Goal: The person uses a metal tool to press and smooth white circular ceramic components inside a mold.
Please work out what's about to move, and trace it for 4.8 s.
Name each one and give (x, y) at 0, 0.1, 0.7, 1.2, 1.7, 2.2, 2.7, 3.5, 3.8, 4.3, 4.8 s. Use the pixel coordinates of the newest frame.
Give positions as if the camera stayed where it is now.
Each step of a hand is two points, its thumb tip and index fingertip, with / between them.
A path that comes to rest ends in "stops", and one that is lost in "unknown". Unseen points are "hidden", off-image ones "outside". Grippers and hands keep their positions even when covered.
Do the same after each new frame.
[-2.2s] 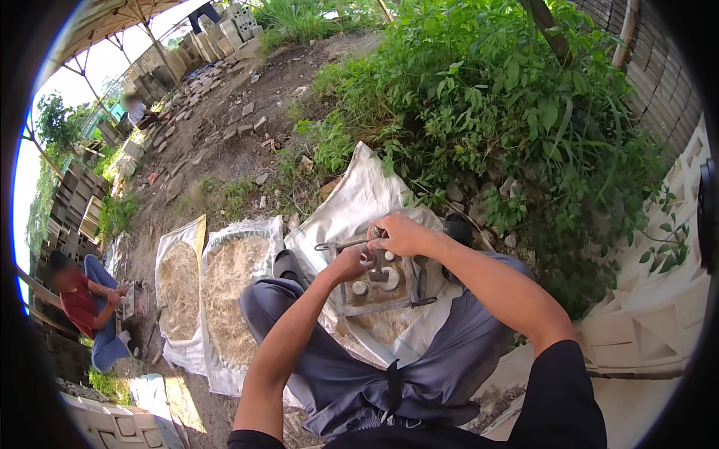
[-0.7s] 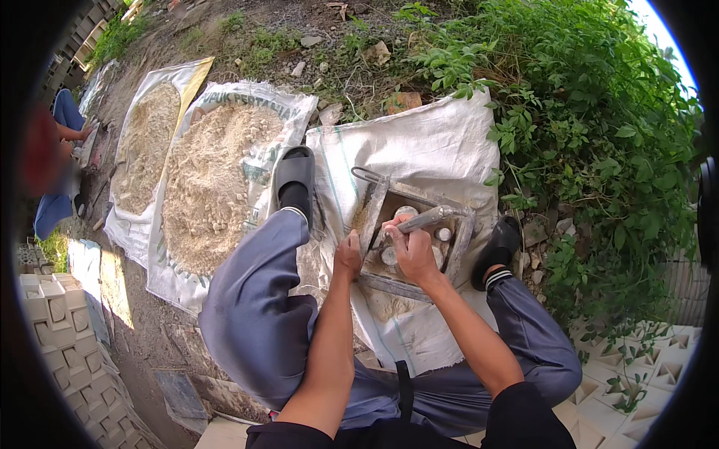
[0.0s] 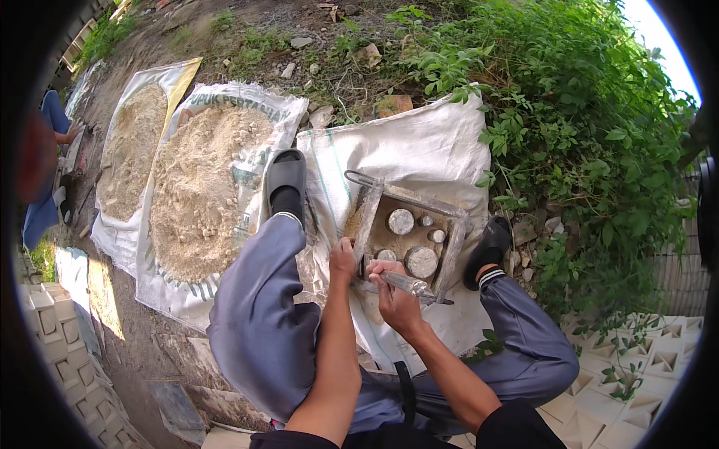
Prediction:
T-shaped metal tamping tool: (395, 281) (394, 286) (405, 230) (413, 203) (427, 195) (420, 221) (403, 238) (410, 278) (403, 276) (403, 255) (398, 199)
right hand: (374, 277)/(376, 272) (376, 277)/(377, 272) (383, 238)/(384, 236) (396, 200)/(398, 198) (406, 196)/(410, 195) (403, 220)/(406, 220) (385, 244)/(388, 243) (388, 273)/(391, 268) (382, 269)/(385, 265) (388, 249)/(388, 246) (384, 207)/(386, 205)

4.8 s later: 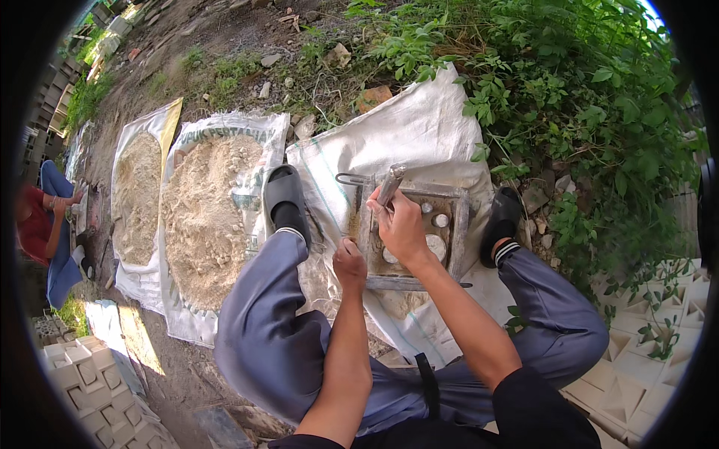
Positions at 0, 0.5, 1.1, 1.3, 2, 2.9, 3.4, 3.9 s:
T-shaped metal tamping tool: (385, 194) (393, 186) (402, 203) (410, 207) (409, 237) (411, 282) (412, 277) (415, 249)
right hand: (372, 205)/(375, 202) (380, 190)/(384, 188) (394, 207)/(394, 204) (394, 211)/(394, 209) (392, 236)/(394, 231) (391, 278)/(391, 271) (392, 272)/(392, 265) (396, 247)/(397, 241)

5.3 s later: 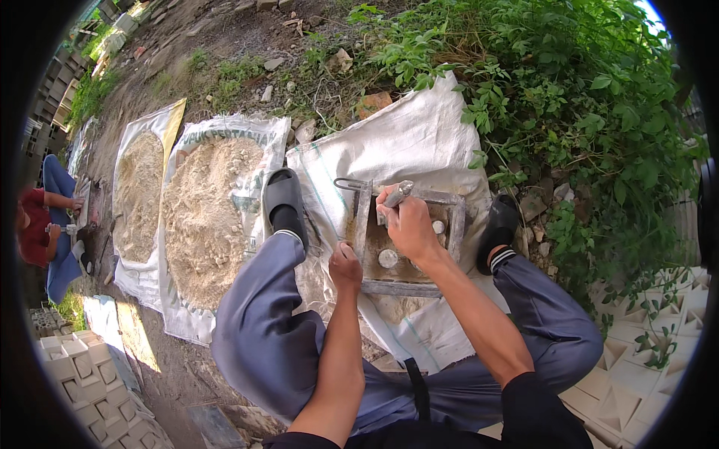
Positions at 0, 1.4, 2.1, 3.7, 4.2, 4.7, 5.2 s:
T-shaped metal tamping tool: (392, 200) (407, 278) (402, 235) (400, 236) (396, 266) (399, 270) (406, 236)
right hand: (387, 206)/(386, 201) (394, 276)/(396, 268) (385, 241)/(386, 237) (390, 238)/(391, 233) (388, 269)/(388, 264) (391, 274)/(388, 268) (396, 240)/(397, 236)

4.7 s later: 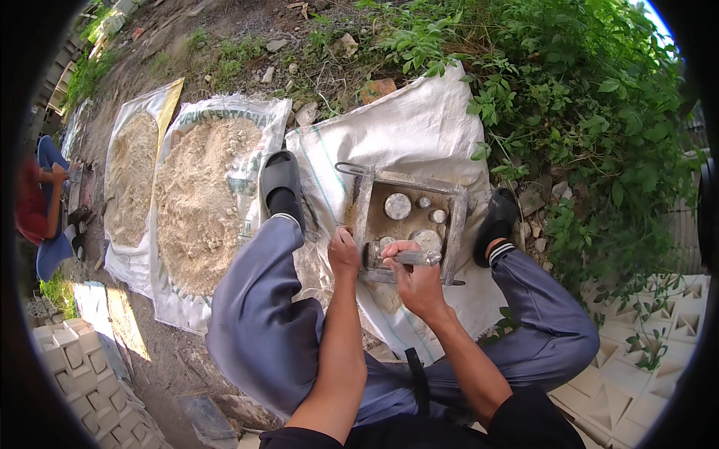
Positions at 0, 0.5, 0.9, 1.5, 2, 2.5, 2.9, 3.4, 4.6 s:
T-shaped metal tamping tool: (403, 257) (412, 222) (406, 203) (398, 182) (406, 203) (409, 235) (403, 261) (398, 268) (405, 194)
right hand: (394, 260)/(392, 254) (401, 226)/(403, 222) (398, 206)/(402, 199) (398, 189)/(395, 182) (398, 210)/(402, 203) (400, 245)/(400, 236) (399, 265)/(398, 257) (394, 271)/(391, 260) (402, 203)/(402, 194)

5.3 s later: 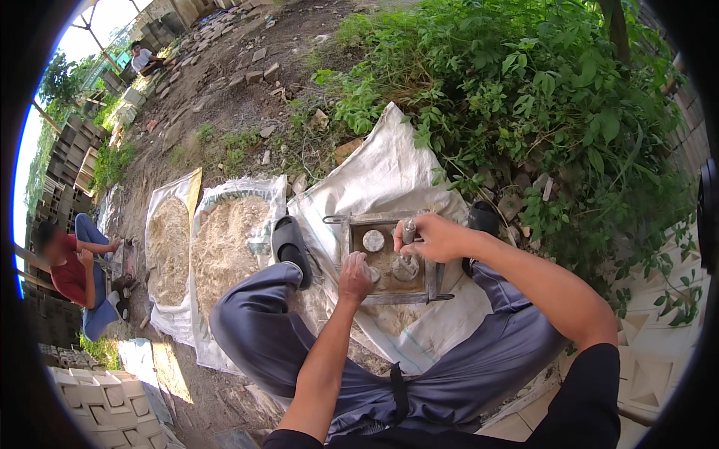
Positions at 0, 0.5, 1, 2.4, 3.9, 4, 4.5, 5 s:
T-shaped metal tamping tool: (408, 240) (390, 244) (388, 235) (375, 237) (370, 256) (376, 254) (375, 234) (379, 268)
left hand: (365, 265)/(361, 253) (380, 270)/(371, 258) (371, 270)/(363, 256) (354, 273)/(352, 273) stops
right hand: (407, 252)/(406, 247) (370, 257)/(385, 253) (367, 240)/(378, 242) (372, 215)/(381, 242) (358, 253)/(371, 263) (360, 249)/(373, 259) (361, 234)/(368, 242) (375, 267)/(370, 260)

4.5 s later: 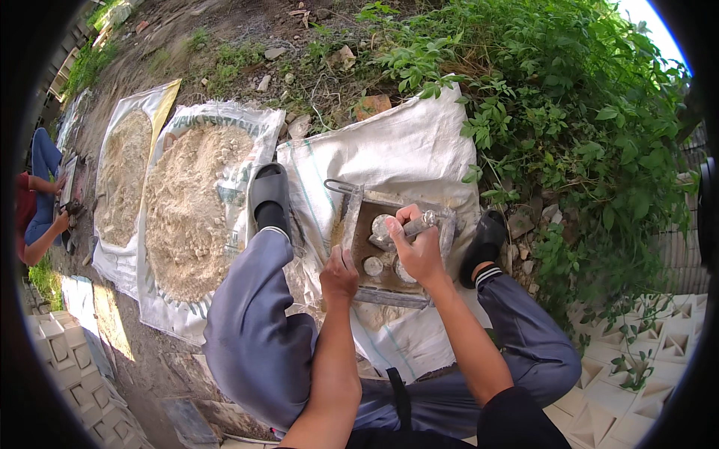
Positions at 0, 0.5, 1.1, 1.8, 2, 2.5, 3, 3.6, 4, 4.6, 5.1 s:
T-shaped metal tamping tool: (407, 230) (400, 272) (404, 243) (401, 250) (409, 248) (458, 256) (437, 237) (446, 239) stops
left hand: (345, 250)/(342, 251) (349, 250)/(346, 251) (347, 249)/(344, 252) (345, 251)/(343, 253) (345, 248)/(343, 249) (351, 221)/(349, 205) (375, 253)/(356, 232) (368, 245)/(360, 231) (382, 255)/(386, 243) (374, 263)/(366, 239) (379, 264)/(360, 232)
right hand: (389, 225)/(394, 236) (393, 268)/(393, 260) (396, 251)/(397, 243) (397, 252)/(399, 248) (402, 251)/(404, 246) (451, 261)/(455, 248) (427, 237)/(430, 224) (433, 235)/(434, 223) (446, 222)/(445, 212) (446, 227)/(445, 214) (443, 231)/(441, 216)

